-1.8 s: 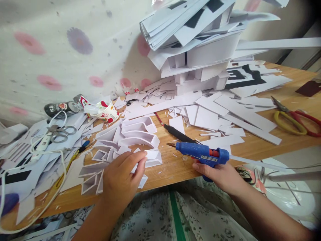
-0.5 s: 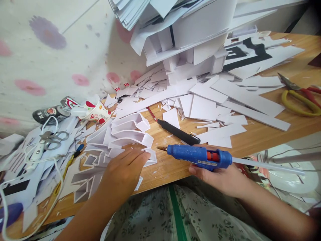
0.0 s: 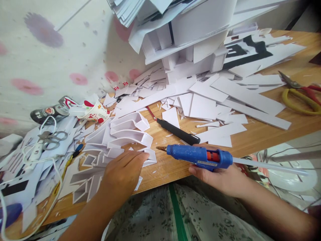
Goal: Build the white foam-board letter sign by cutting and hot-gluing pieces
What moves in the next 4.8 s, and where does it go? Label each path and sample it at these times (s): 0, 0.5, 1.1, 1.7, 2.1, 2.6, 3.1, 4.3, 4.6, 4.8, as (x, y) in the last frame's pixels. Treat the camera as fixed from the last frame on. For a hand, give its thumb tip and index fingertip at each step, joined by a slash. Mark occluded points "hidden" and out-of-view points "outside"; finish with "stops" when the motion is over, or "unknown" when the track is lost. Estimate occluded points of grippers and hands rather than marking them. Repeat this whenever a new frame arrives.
blue hot glue gun: (201, 157) (200, 157) (185, 160) (185, 158) (185, 159) (187, 160) (185, 160) (189, 156) (192, 155) (193, 155)
left hand: (138, 159)/(148, 157) (140, 159)/(149, 157) (134, 161)/(144, 157) (135, 161)/(145, 156) (135, 161)/(145, 156) (134, 160)/(144, 157) (135, 160)/(144, 157) (135, 160)/(141, 158) (144, 164)/(141, 156) (146, 163)/(143, 157)
right hand: (192, 168)/(191, 154) (191, 168)/(191, 153) (184, 171)/(185, 172) (184, 168)/(187, 173) (185, 170)/(187, 174) (188, 172)/(188, 172) (185, 172)/(188, 174) (184, 168)/(184, 166) (188, 167)/(188, 169) (189, 167)/(188, 169)

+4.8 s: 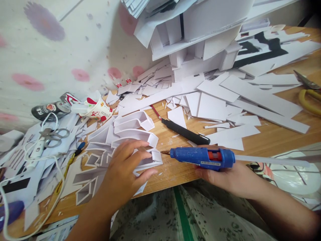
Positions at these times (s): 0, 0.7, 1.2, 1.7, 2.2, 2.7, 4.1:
blue hot glue gun: (204, 157) (204, 158) (204, 158) (204, 158) (204, 159) (203, 159) (192, 161)
right hand: (199, 170)/(198, 172) (197, 171)/(200, 172) (198, 170)/(201, 172) (197, 170)/(195, 163) (199, 170)/(198, 169) (198, 171)/(200, 173) (195, 174)/(194, 175)

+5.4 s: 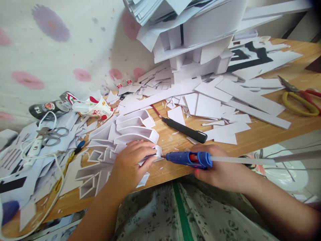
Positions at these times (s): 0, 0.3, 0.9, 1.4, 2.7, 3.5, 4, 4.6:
blue hot glue gun: (190, 159) (193, 160) (181, 188) (179, 187) (171, 188) (176, 187) (176, 186) (174, 185)
left hand: (154, 155)/(157, 153) (154, 155)/(156, 154) (152, 156)/(157, 154) (152, 157)/(157, 157) (154, 155)/(155, 150) (153, 156)/(148, 155) stops
right hand: (198, 169)/(197, 171) (199, 171)/(200, 172) (188, 195)/(184, 190) (188, 197)/(183, 192) (184, 199)/(178, 190) (186, 197)/(181, 188) (180, 191)/(180, 189) (181, 195)/(177, 186)

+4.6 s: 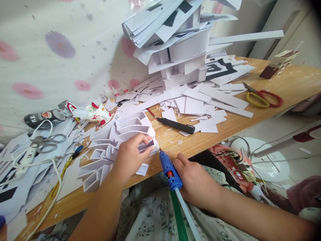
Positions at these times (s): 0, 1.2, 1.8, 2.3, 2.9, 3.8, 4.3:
blue hot glue gun: (171, 171) (172, 159) (171, 161) (171, 161) (171, 160) (174, 166) (173, 159)
left hand: (151, 146)/(146, 145) (150, 146)/(146, 147) (150, 145)/(154, 144) stops
right hand: (177, 177)/(173, 172) (173, 165)/(174, 163) (173, 167)/(173, 165) (173, 164)/(174, 165) (173, 166)/(172, 163) (177, 172)/(175, 169) (177, 168)/(175, 163)

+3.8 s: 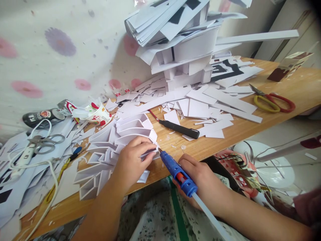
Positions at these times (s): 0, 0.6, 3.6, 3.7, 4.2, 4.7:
blue hot glue gun: (178, 174) (177, 166) hidden hidden hidden hidden
right hand: (181, 181)/(179, 178) (181, 176)/(178, 171) (164, 154)/(162, 148) (164, 153)/(161, 146) (164, 153)/(155, 146) (164, 159)/(153, 145)

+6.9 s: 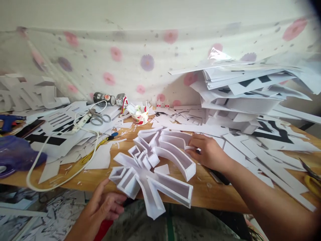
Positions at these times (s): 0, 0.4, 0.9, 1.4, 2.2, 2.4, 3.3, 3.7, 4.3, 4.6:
white foam-board letter: (153, 163) (148, 160) (155, 149) (154, 152) (157, 153) stops
left hand: (114, 191)/(110, 179) (120, 159)/(117, 148) (134, 131)/(139, 133) (125, 136)/(124, 133) (152, 189)/(158, 183) (152, 188)/(158, 182) (156, 193)/(159, 189) (157, 191)/(159, 187) (156, 190)/(158, 181) (155, 190)/(159, 179)
right hand: (188, 149)/(192, 152) (186, 194)/(186, 191) (170, 194)/(165, 187) (166, 192)/(164, 172) (167, 192)/(164, 174) (167, 193)/(163, 175) (167, 192)/(166, 186) (167, 192)/(167, 187) (166, 193)/(162, 181) (167, 191)/(161, 181)

